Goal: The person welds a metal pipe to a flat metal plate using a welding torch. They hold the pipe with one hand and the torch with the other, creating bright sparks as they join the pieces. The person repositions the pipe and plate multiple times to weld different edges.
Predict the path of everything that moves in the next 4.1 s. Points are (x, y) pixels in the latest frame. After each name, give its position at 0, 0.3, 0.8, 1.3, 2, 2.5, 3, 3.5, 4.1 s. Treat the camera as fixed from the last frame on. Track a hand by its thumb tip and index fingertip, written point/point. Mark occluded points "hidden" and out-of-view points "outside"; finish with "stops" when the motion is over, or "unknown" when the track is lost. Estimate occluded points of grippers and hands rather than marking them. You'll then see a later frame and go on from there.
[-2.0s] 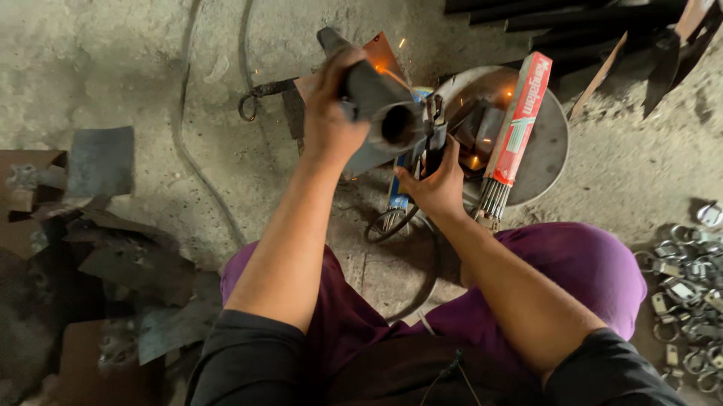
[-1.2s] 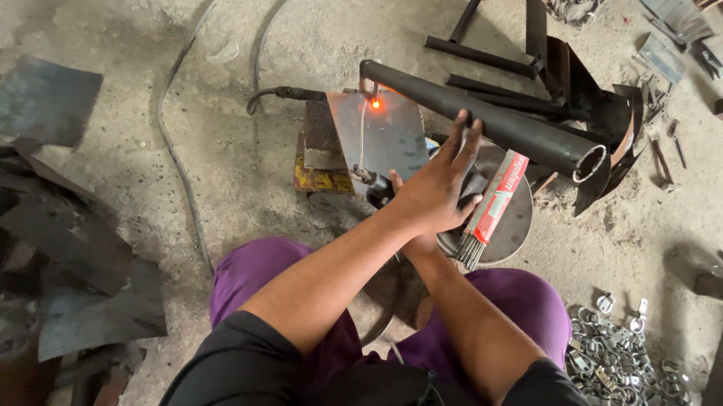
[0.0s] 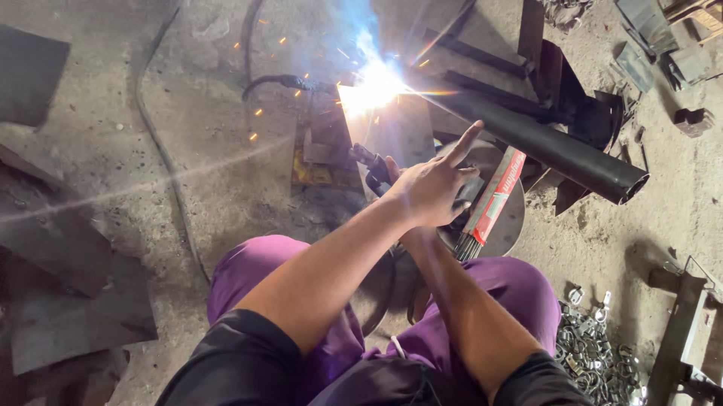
right hand: (371, 200)/(381, 164) (373, 199)/(382, 162) (378, 198)/(388, 163) (381, 199)/(390, 163) (382, 199)/(391, 164) (384, 197)/(392, 164) stops

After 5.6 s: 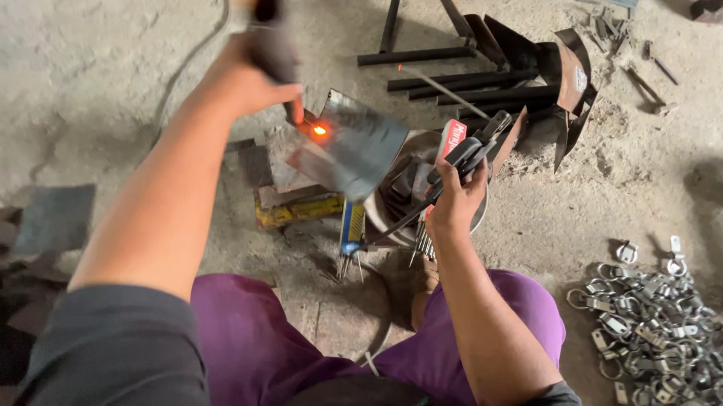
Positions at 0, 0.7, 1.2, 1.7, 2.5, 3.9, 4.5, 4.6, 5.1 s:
dark steel pipe with attached metal plate: (291, 90) (213, 159) (201, 163) stops
black welding electrode holder with rod: (469, 152) (385, 168) (369, 170) (365, 166) (363, 170) (375, 166) (367, 169) stops
left hand: (295, 95)/(288, 75) (196, 150)/(176, 147) (187, 160)/(171, 155) (185, 162)/(168, 157) (179, 165)/(166, 160) stops
right hand: (441, 163)/(469, 147) (360, 198)/(395, 153) (346, 197)/(380, 154) (343, 197)/(374, 155) (341, 198)/(375, 157) (346, 191)/(369, 164) (341, 196)/(373, 160) (341, 197)/(370, 160) (339, 199)/(361, 163)

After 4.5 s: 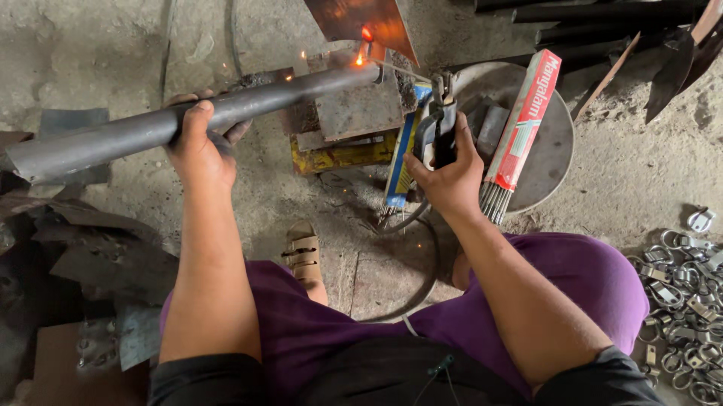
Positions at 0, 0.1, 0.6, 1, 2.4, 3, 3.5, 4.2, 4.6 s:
right hand: (406, 154)/(450, 109) (406, 155)/(448, 109) (404, 158)/(436, 113) (409, 152)/(452, 111) (415, 150)/(440, 115) (416, 150)/(443, 110) (412, 151)/(441, 115) (408, 148)/(448, 108) (405, 153)/(438, 113)

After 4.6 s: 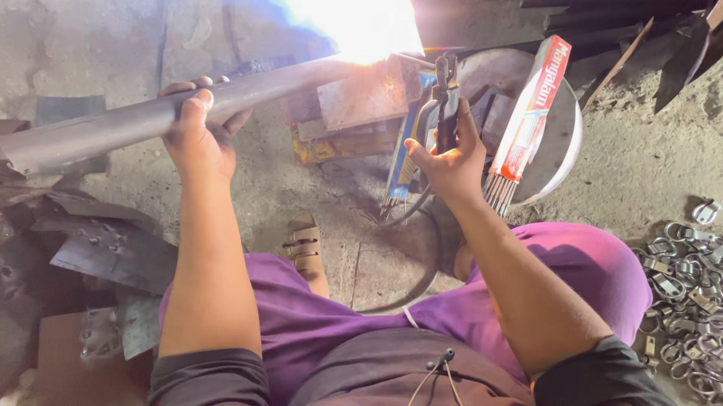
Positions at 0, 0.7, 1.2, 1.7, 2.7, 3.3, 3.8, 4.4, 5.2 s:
dark steel pipe with attached metal plate: (232, 97) (231, 101) (427, 161) (436, 165) (433, 175) stops
black welding electrode holder with rod: (446, 104) (466, 88) (477, 86) (470, 88) (466, 98) (458, 101) (467, 94) (462, 109) (463, 101)
left hand: (206, 97)/(186, 86) (243, 101)/(214, 86) (442, 207)/(457, 188) (461, 225)/(472, 217) (449, 231)/(463, 219) (448, 232)/(457, 220) (451, 229)/(465, 218) (449, 232)/(455, 222) (446, 228)/(455, 219)
right hand: (408, 143)/(443, 102) (418, 126)/(468, 77) (443, 135)/(503, 66) (439, 134)/(487, 72) (438, 140)/(480, 83) (434, 145)/(469, 84) (437, 142)/(481, 83) stops

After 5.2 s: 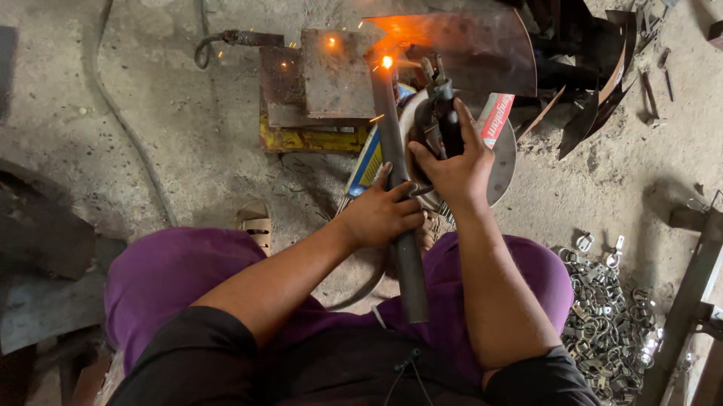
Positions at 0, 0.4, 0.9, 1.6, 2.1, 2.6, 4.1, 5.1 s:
dark steel pipe with attached metal plate: (396, 175) (395, 173) (396, 172) (310, 126) (279, 95) (258, 74) (243, 74) (243, 65)
black welding electrode holder with rod: (444, 111) (437, 111) (441, 111) (447, 105) (423, 105) stops
left hand: (407, 228)/(416, 220) (405, 226)/(419, 216) (407, 220)/(419, 213) (330, 146)/(327, 123) (308, 104)/(296, 86) (294, 83)/(278, 63) (281, 79)/(270, 53) (283, 69)/(273, 43)
right hand: (413, 146)/(459, 99) (410, 147)/(450, 100) (413, 142)/(459, 97) (417, 134)/(465, 98) (397, 138)/(439, 99) (397, 139)/(438, 99) (397, 142)/(438, 100) (396, 140)/(432, 98)

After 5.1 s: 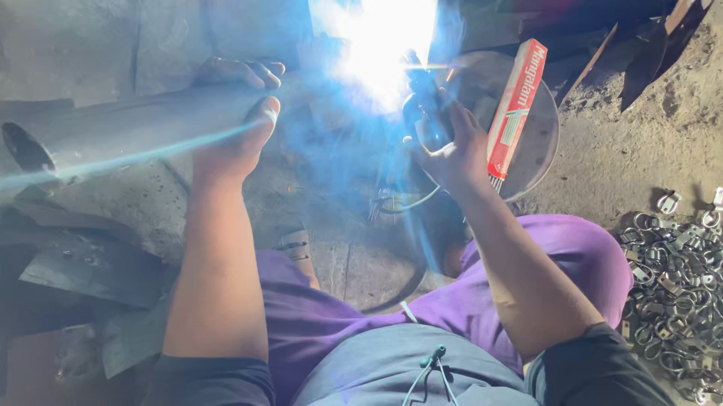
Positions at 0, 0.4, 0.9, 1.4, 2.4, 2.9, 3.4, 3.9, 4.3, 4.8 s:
dark steel pipe with attached metal plate: (232, 111) (231, 106) (225, 90) (220, 84) (220, 86) (221, 98) (222, 100) (221, 106) (216, 105) (213, 109)
black welding electrode holder with rod: (427, 101) (429, 99) (424, 111) (421, 121) (447, 103) (396, 115) (426, 126) (431, 139) (426, 150) (415, 151)
left hand: (271, 104)/(254, 82) (272, 95)/(254, 77) (272, 79)/(248, 61) (264, 74)/(240, 54) (264, 74)/(238, 58) (260, 84)/(233, 70) (273, 93)/(243, 73) (258, 94)/(226, 79) (246, 96)/(212, 83) (243, 103)/(221, 87)
right hand: (409, 140)/(439, 88) (408, 139)/(445, 91) (400, 143)/(437, 93) (402, 149)/(429, 100) (414, 134)/(453, 95) (368, 139)/(407, 96) (407, 160)/(442, 120) (432, 170)/(446, 131) (430, 179)/(438, 146) (420, 175)/(427, 145)

